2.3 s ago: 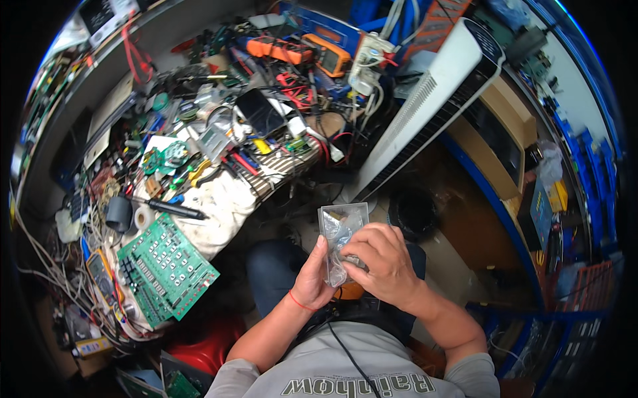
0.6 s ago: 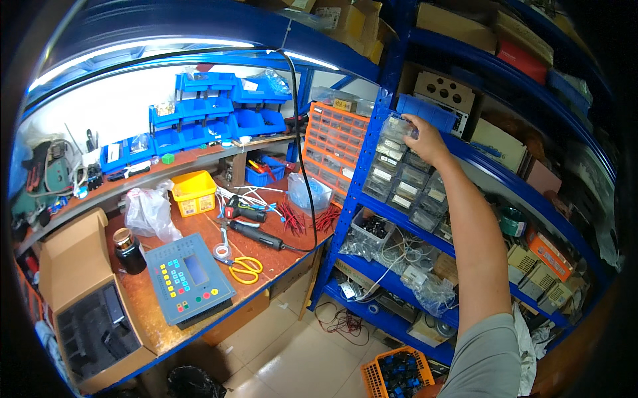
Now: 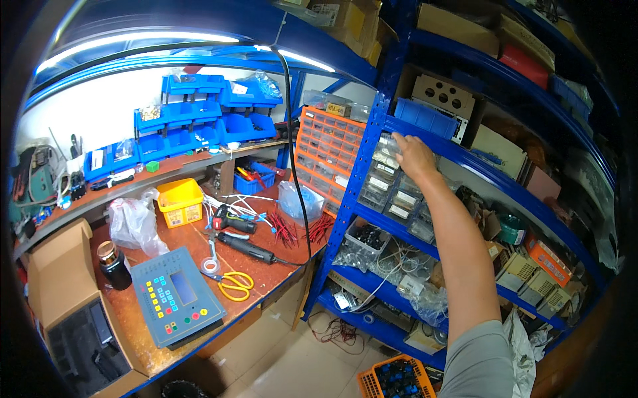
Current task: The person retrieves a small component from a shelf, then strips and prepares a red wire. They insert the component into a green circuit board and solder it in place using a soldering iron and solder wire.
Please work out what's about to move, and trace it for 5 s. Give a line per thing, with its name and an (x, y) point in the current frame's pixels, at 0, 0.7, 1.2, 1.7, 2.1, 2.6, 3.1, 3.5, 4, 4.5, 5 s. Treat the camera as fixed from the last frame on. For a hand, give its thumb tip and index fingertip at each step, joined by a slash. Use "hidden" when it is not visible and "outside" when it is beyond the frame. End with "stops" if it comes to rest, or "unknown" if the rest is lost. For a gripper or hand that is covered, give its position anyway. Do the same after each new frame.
right hand: (397, 155)/(395, 133) (380, 92)/(380, 107) unknown

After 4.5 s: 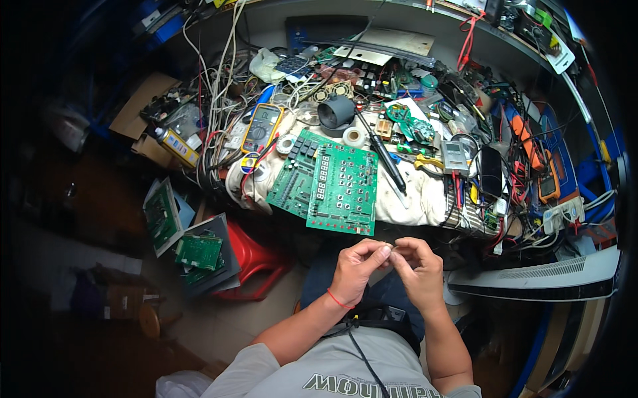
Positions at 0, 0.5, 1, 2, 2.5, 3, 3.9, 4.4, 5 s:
small blue component with wire leads: (392, 248) (363, 256) (377, 274) hidden hidden (359, 277) (348, 260) (375, 268) (355, 279)
red multimeter probe: (265, 152) (265, 152) (277, 138) (364, 259) (379, 269) (354, 251) (397, 263) (389, 279) (399, 267)
black multimeter probe: hidden hidden hidden (347, 258) (369, 268) hidden hidden (388, 284) (397, 277)
left hand: (385, 248)/(390, 246) (289, 181)/(287, 179) (273, 153)/(270, 153) (346, 286)/(350, 282) (359, 293)/(364, 293) (351, 273)/(357, 269) (340, 257)/(342, 254) (369, 268)/(372, 262) (341, 272)/(352, 272)
right hand: (391, 252)/(396, 244) (369, 254)/(366, 251) (382, 270)/(380, 268) (350, 266)/(338, 243) (365, 286)/(353, 269) (383, 279)/(380, 268) (413, 266)/(409, 251) (382, 282)/(376, 273) (405, 268)/(394, 254)

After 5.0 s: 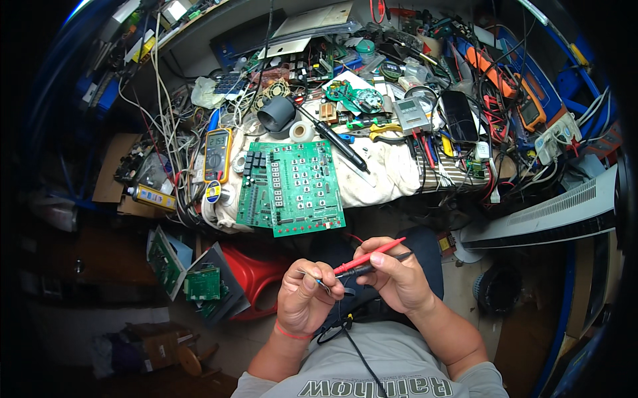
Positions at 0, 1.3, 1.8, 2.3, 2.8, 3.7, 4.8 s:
small blue component with wire leads: (319, 282) (341, 247) (342, 253) (345, 255) (346, 255) (349, 257) (352, 259)
red multimeter probe: (365, 258) (379, 244) (373, 254) (377, 252) (379, 250) (378, 253) (377, 256)
black multimeter probe: (371, 267) (388, 258) (388, 264) stops
left hand: (303, 278)/(314, 275) (329, 251)/(340, 244) (336, 256)/(347, 248) (339, 258)/(347, 251) (340, 260)/(347, 249) stops
right hand: (377, 255)/(361, 244) (381, 242)/(369, 235) (364, 258)/(364, 250) stops

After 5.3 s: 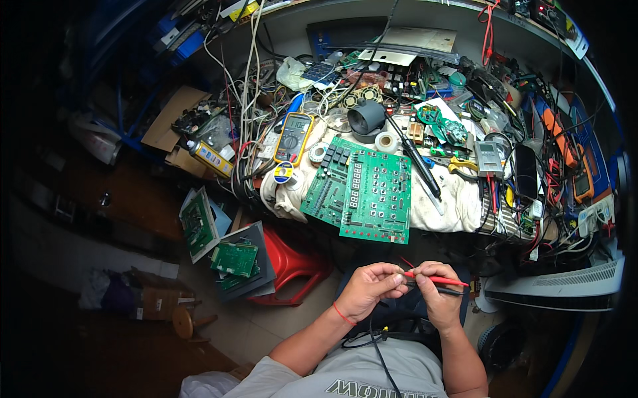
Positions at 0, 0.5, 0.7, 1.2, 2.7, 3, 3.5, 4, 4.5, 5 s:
red multimeter probe: (434, 279) (434, 278) (434, 279) (449, 259) (455, 195) stops
black multimeter probe: (438, 289) (438, 289) (437, 289) (448, 271) (462, 199) stops
right hand: (418, 278)/(422, 273) (418, 278)/(423, 273) (418, 278)/(422, 273) (440, 257)/(439, 250) (453, 219)/(449, 200) (398, 280)/(393, 277) (406, 281)/(405, 276) (408, 281)/(405, 281) (413, 275)/(409, 278) (413, 275)/(407, 281)

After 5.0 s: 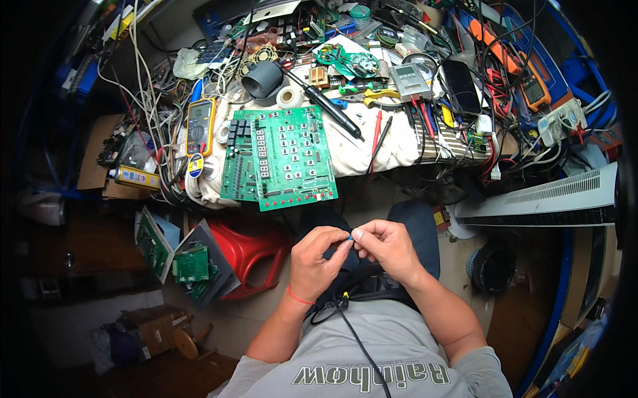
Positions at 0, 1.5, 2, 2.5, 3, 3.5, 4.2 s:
small blue component with wire leads: (351, 237) (349, 246) (352, 256) (348, 256) (347, 259) (350, 261) (352, 260)
left hand: (347, 243)/(346, 235) (344, 245)/(345, 245) (349, 257)/(350, 256) (347, 261)/(348, 258) (343, 263)/(343, 259) (343, 263)/(344, 257) (347, 263)/(348, 257)
right hand: (355, 231)/(352, 238) (360, 249)/(355, 237) (365, 261)/(360, 252) (360, 267)/(354, 250) (355, 268)/(358, 255) stops

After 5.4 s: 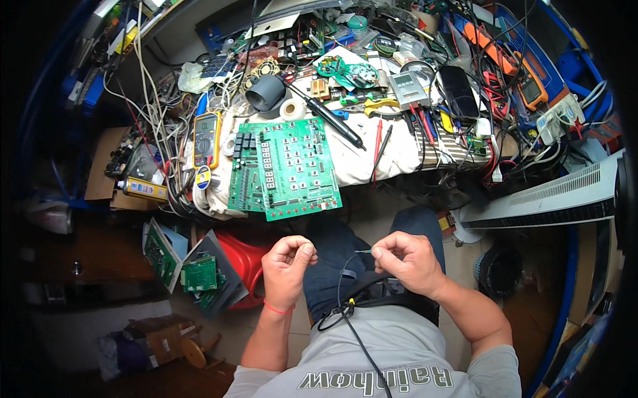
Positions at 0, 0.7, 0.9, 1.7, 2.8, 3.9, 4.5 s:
small blue component with wire leads: (367, 252) (362, 260) (360, 258) (361, 263) (360, 267) (359, 263) (357, 261)
left hand: (310, 244)/(311, 243) (355, 263)/(353, 258) (354, 260)/(354, 258) (354, 264)/(355, 262) (350, 272)/(350, 267) (348, 266)/(346, 262) (354, 267)/(352, 259)
right hand: (373, 251)/(373, 253) (364, 256)/(366, 265) (364, 254)/(366, 264) (365, 258)/(365, 271) (370, 264)/(372, 262) (367, 269)/(366, 263) (367, 264)/(369, 251)

